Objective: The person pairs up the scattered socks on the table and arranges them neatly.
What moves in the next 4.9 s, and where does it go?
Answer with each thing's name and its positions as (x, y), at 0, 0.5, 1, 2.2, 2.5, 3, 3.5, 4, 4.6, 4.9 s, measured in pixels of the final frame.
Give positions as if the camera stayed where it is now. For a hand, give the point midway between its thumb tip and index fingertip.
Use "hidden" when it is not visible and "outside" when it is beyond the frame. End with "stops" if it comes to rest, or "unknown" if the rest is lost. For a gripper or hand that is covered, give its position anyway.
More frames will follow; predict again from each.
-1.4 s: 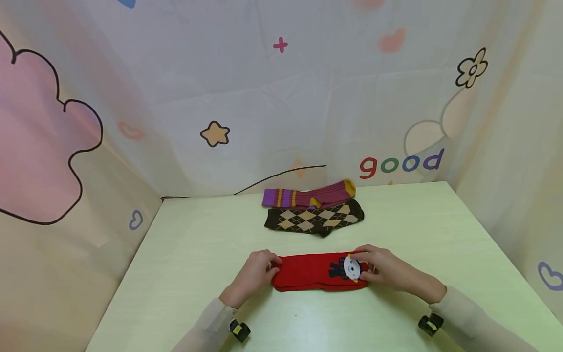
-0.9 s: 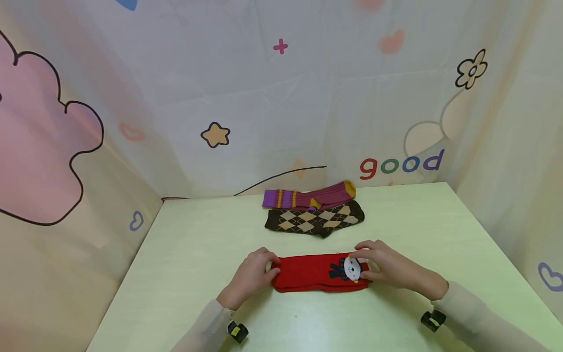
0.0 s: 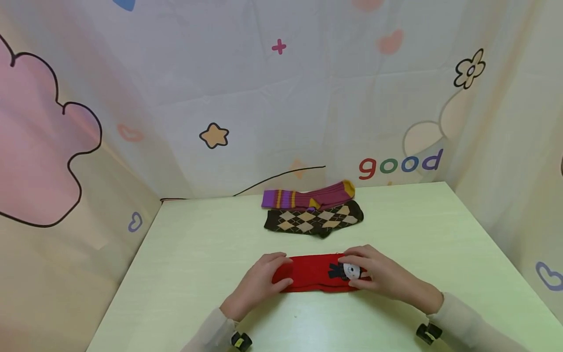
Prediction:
red sock pair with cartoon figure: (319, 273) (319, 273) (319, 272) (319, 272) (319, 273) (319, 270) (317, 264) (316, 255) (315, 249) (316, 248)
right hand: (343, 267) (341, 272) (342, 276) (342, 279) (342, 279) (342, 276) (341, 267) (340, 259) (338, 252) (338, 251)

